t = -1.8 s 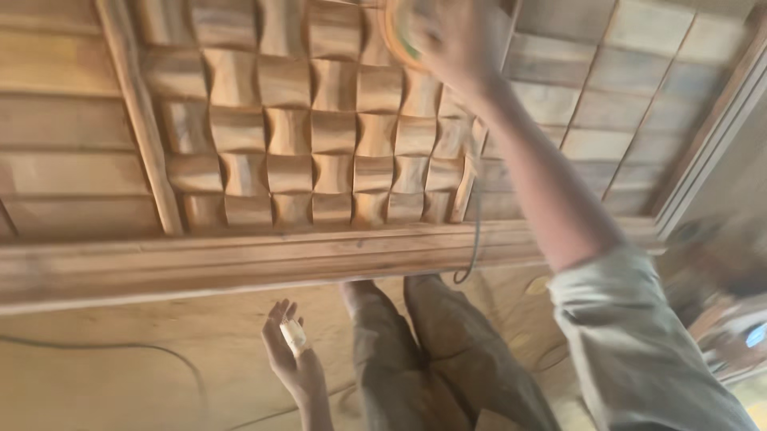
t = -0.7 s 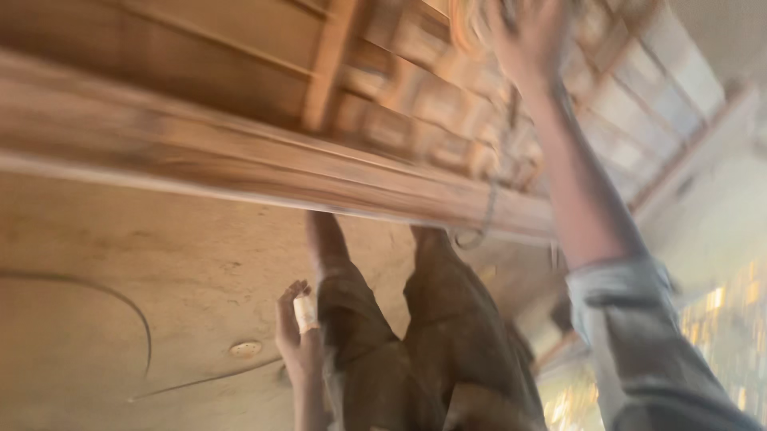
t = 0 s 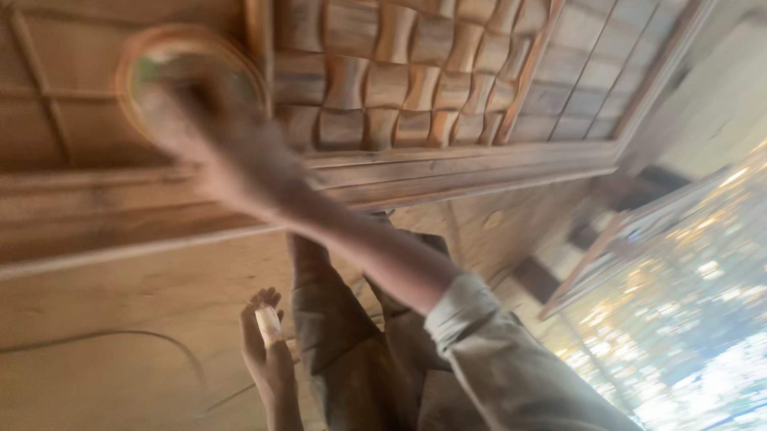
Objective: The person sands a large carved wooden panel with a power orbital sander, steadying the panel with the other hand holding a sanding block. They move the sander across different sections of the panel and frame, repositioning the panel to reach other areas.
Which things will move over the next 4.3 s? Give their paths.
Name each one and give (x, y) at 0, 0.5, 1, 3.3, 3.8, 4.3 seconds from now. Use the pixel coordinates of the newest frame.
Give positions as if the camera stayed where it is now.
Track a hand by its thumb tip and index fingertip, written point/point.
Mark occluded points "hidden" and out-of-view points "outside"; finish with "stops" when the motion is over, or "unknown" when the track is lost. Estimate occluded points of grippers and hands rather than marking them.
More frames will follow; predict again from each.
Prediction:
orbital sander with orange and green disc: (192, 96) (121, 105) (367, 153) hidden hidden (495, 48)
left hand: (266, 324)/(261, 296) (299, 299)/(285, 285) (335, 286)/(308, 247) (380, 266)/(367, 240) (379, 295)/(374, 274) (363, 293)/(361, 274)
right hand: (183, 161)/(162, 103) (82, 131)/(51, 102) (360, 194)/(362, 158) unknown

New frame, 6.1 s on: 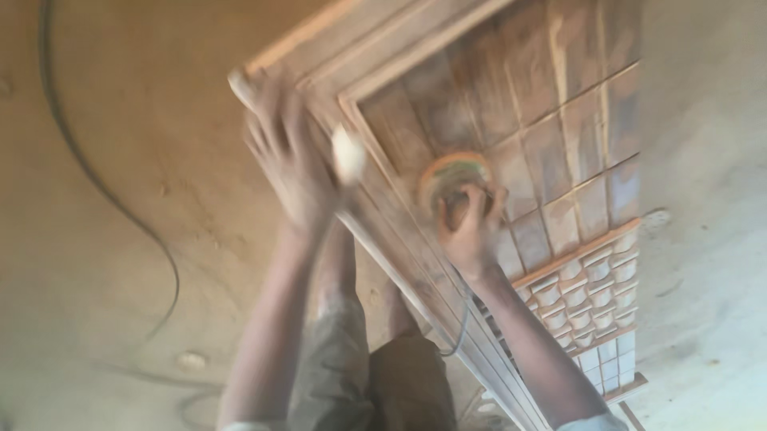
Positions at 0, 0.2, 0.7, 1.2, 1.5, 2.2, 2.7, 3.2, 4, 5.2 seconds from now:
orbital sander with orange and green disc: (458, 192) (435, 136) (418, 130) (479, 84) (572, 28) (453, 77) hidden hidden (581, 28) (511, 68)
left hand: (348, 127)/(297, 88) (354, 52)/(332, 38) (340, 53)/(319, 45) (322, 39)/(300, 57) (329, 33)/(300, 53) (278, 29)/(244, 39) unknown
right hand: (441, 200)/(464, 186) (423, 157)/(444, 137) (397, 142)/(421, 123) (458, 84)/(487, 78) (566, 20)/(603, 16) (414, 61)/(471, 48) unknown

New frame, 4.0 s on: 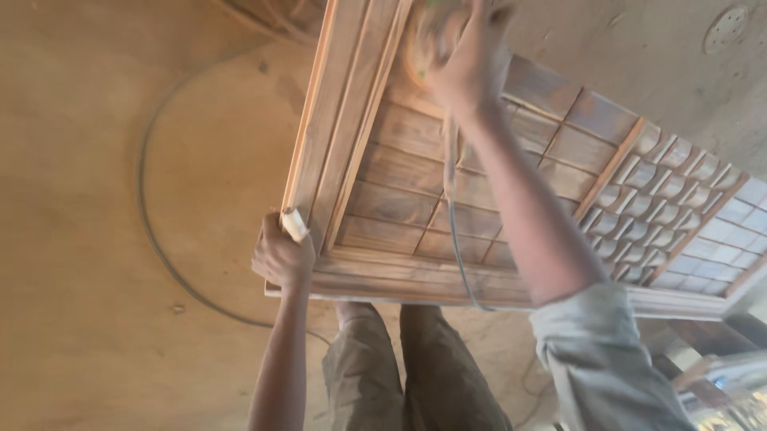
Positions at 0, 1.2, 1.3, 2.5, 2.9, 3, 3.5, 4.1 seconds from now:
orbital sander with orange and green disc: (441, 42) (409, 122) (417, 101) (429, 125) (419, 111) (419, 108) (396, 161) (372, 219)
right hand: (431, 39)/(466, 2) (390, 123)/(422, 107) (399, 103)/(432, 84) (414, 150)/(436, 104) (414, 138)/(431, 95) (412, 128)/(432, 87) unknown

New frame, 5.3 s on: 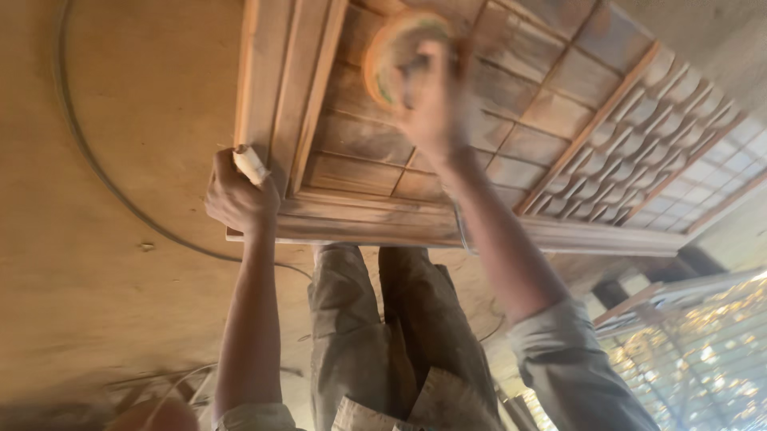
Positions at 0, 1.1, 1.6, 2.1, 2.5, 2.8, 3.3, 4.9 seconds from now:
orbital sander with orange and green disc: (411, 60) (372, 65) (381, 104) outside (375, 137) (416, 75) (419, 79) hidden
left hand: (243, 146)/(241, 161) (281, 95)/(245, 92) (265, 129)/(260, 146) (270, 130)/(261, 150) (266, 134)/(256, 143) (264, 131)/(256, 147) (267, 127)/(256, 142) (246, 145)/(247, 162)
right hand: (397, 72)/(426, 54) (358, 74)/(369, 46) (372, 119)/(387, 96) outside (362, 166)/(369, 128) (404, 118)/(411, 66) (414, 119)/(411, 61) unknown

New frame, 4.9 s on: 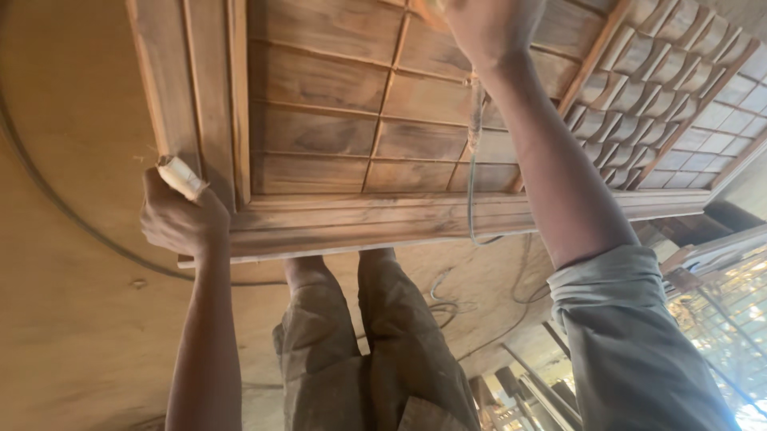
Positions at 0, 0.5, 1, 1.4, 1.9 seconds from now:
orbital sander with orange and green disc: hidden (389, 85) (404, 153) (313, 148) (310, 155)
left hand: (173, 163)/(180, 182) (167, 169)/(171, 168) (174, 148)/(182, 172) (183, 153)/(181, 168) (151, 173)/(166, 186)

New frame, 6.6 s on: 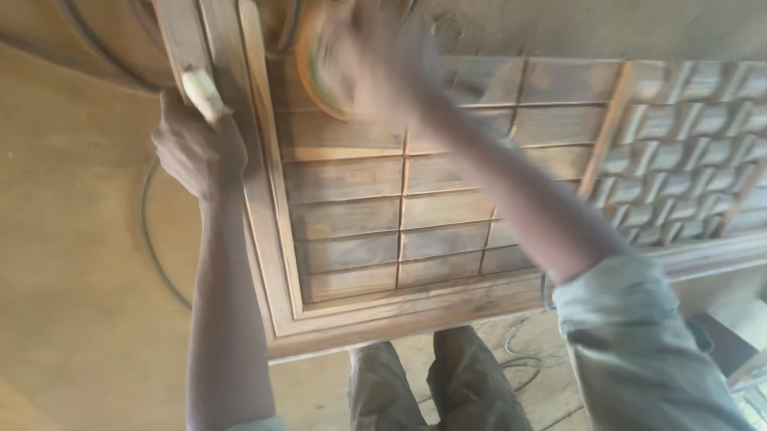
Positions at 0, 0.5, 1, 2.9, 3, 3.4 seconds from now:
orbital sander with orange and green disc: (345, 57) (465, 63) (577, 55) hidden (446, 73) (423, 256)
left hand: (206, 93)/(199, 111) (209, 77)/(201, 96) (187, 101)/(171, 101) (194, 91)/(186, 92) (186, 85)/(182, 80) (478, 303)/(466, 263)
right hand: (343, 73)/(343, 45) (450, 67)/(452, 39) (570, 24)/(578, 14) unknown

